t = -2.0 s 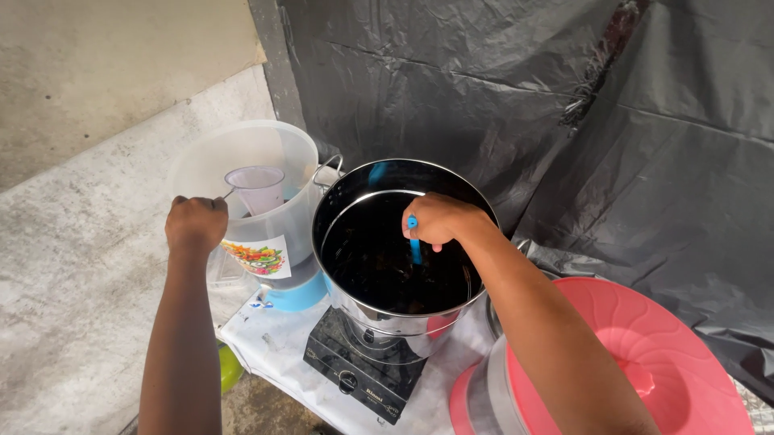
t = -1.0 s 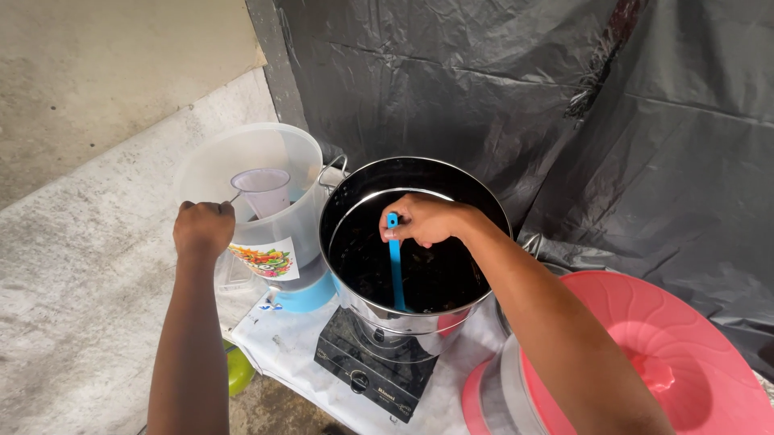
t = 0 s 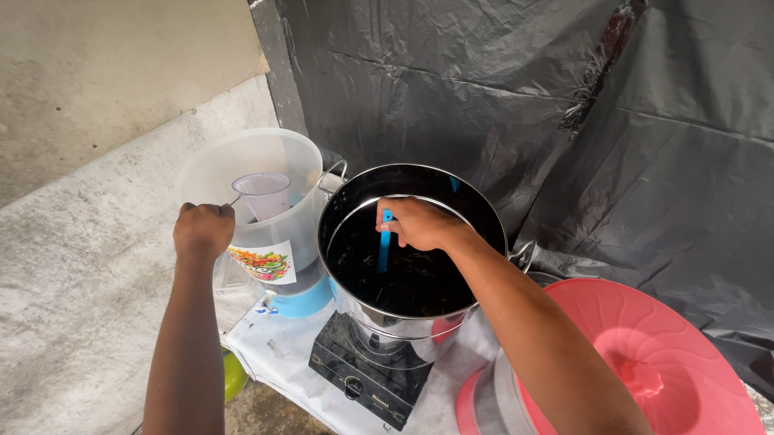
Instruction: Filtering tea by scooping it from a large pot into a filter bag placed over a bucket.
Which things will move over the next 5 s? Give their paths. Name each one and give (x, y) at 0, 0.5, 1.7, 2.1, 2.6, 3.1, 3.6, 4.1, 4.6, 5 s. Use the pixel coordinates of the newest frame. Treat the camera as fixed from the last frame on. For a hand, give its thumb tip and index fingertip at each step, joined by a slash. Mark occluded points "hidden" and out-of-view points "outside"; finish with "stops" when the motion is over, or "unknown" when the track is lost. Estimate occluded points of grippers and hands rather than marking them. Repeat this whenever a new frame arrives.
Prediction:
blue plastic ladle: (385, 248) (399, 245) (388, 279) (372, 261) (384, 239) (410, 240) (410, 262) (383, 275) (379, 247) (394, 233)
right hand: (388, 224)/(384, 225) (394, 223)/(389, 210) (367, 249)/(364, 253) (367, 227)/(364, 225) (378, 220)/(379, 220) (400, 219)/(398, 218) (381, 231)/(381, 229) (359, 235)/(358, 243) (375, 206)/(376, 203) (392, 202)/(393, 196)

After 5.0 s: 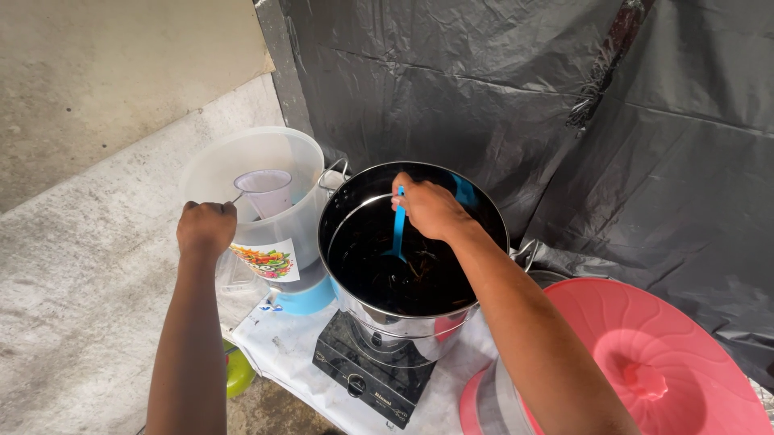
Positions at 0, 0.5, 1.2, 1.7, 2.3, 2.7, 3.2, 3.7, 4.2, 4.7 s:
blue plastic ladle: (398, 231) (414, 241) (400, 268) (378, 252) (396, 236) (407, 248) (406, 266) (385, 259) (384, 238) (410, 239)
right hand: (395, 199)/(396, 194) (392, 212)/(397, 212) (376, 220)/(375, 225) (372, 211)/(372, 209) (385, 209)/(389, 208) (382, 219)/(381, 225) (382, 225)/(378, 230) (378, 207)/(376, 210) (379, 201)/(384, 199) (388, 208)/(393, 204)

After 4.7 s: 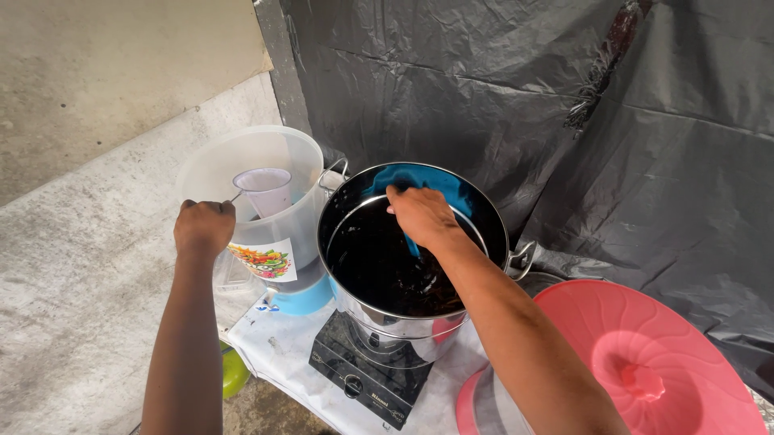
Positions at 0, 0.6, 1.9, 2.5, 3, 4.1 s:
blue plastic ladle: (410, 239) (408, 269) (394, 235) (414, 253) (401, 265) (399, 234)
right hand: (388, 208)/(393, 204) (381, 231)/(382, 240) (384, 203)/(390, 189) (381, 227)/(389, 226) (382, 221)/(377, 222) (386, 207)/(392, 204)

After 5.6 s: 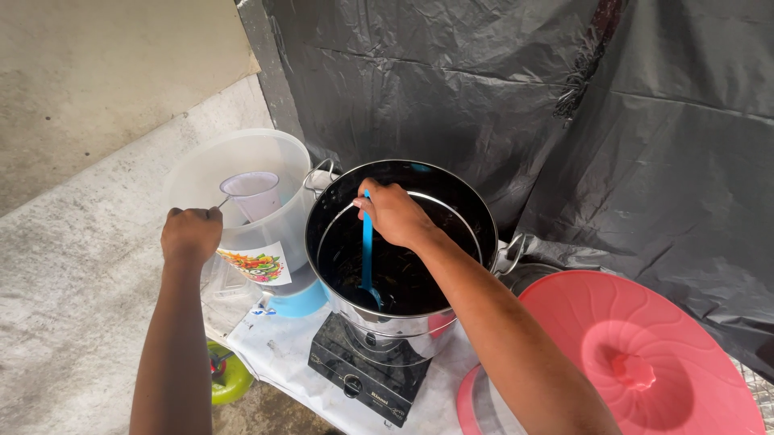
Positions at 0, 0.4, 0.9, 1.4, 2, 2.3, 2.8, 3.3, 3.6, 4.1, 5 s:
blue plastic ladle: (366, 251) (370, 235) (390, 247) (407, 259) (394, 268) (384, 262) (376, 235) (397, 239) (410, 249) (415, 249) (395, 247)
right hand: (360, 200)/(361, 202) (359, 198)/(364, 197) (359, 216)/(370, 219) (366, 212)/(379, 226) (371, 200)/(385, 227) (384, 218)/(395, 210) (383, 205)/(389, 194) (399, 202)/(401, 196) (415, 218)/(414, 216) (435, 240)/(431, 238) (428, 254)/(423, 242)

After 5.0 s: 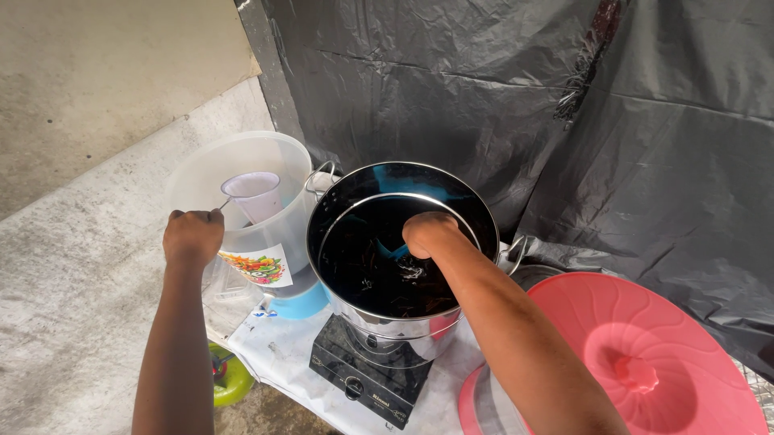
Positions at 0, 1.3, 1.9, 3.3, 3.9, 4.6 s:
blue plastic ladle: (398, 250) (377, 251) (381, 249) (422, 246) (393, 254) (372, 257)
right hand: (430, 258)/(425, 245) (440, 225)/(449, 241) (440, 217)/(457, 235) (446, 216)/(450, 219) (384, 206)/(390, 211) (361, 238)/(371, 247)

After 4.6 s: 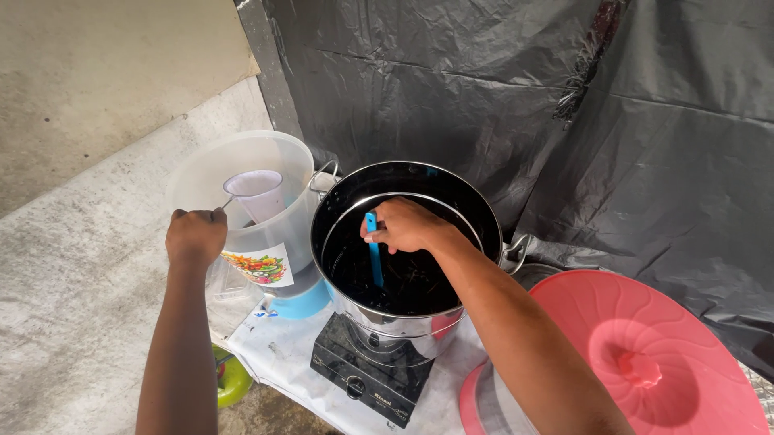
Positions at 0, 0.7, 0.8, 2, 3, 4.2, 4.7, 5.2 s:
blue plastic ladle: (375, 255) (383, 243) (385, 240) (406, 252) (393, 258) (380, 232) (391, 240) (410, 248)
right hand: (365, 237)/(375, 245) (373, 232)/(386, 239) (374, 230)/(386, 235) (392, 240)/(401, 247) (383, 201)/(387, 208) (378, 214)/(376, 218) (382, 231)/(390, 240) (381, 225)/(397, 231)

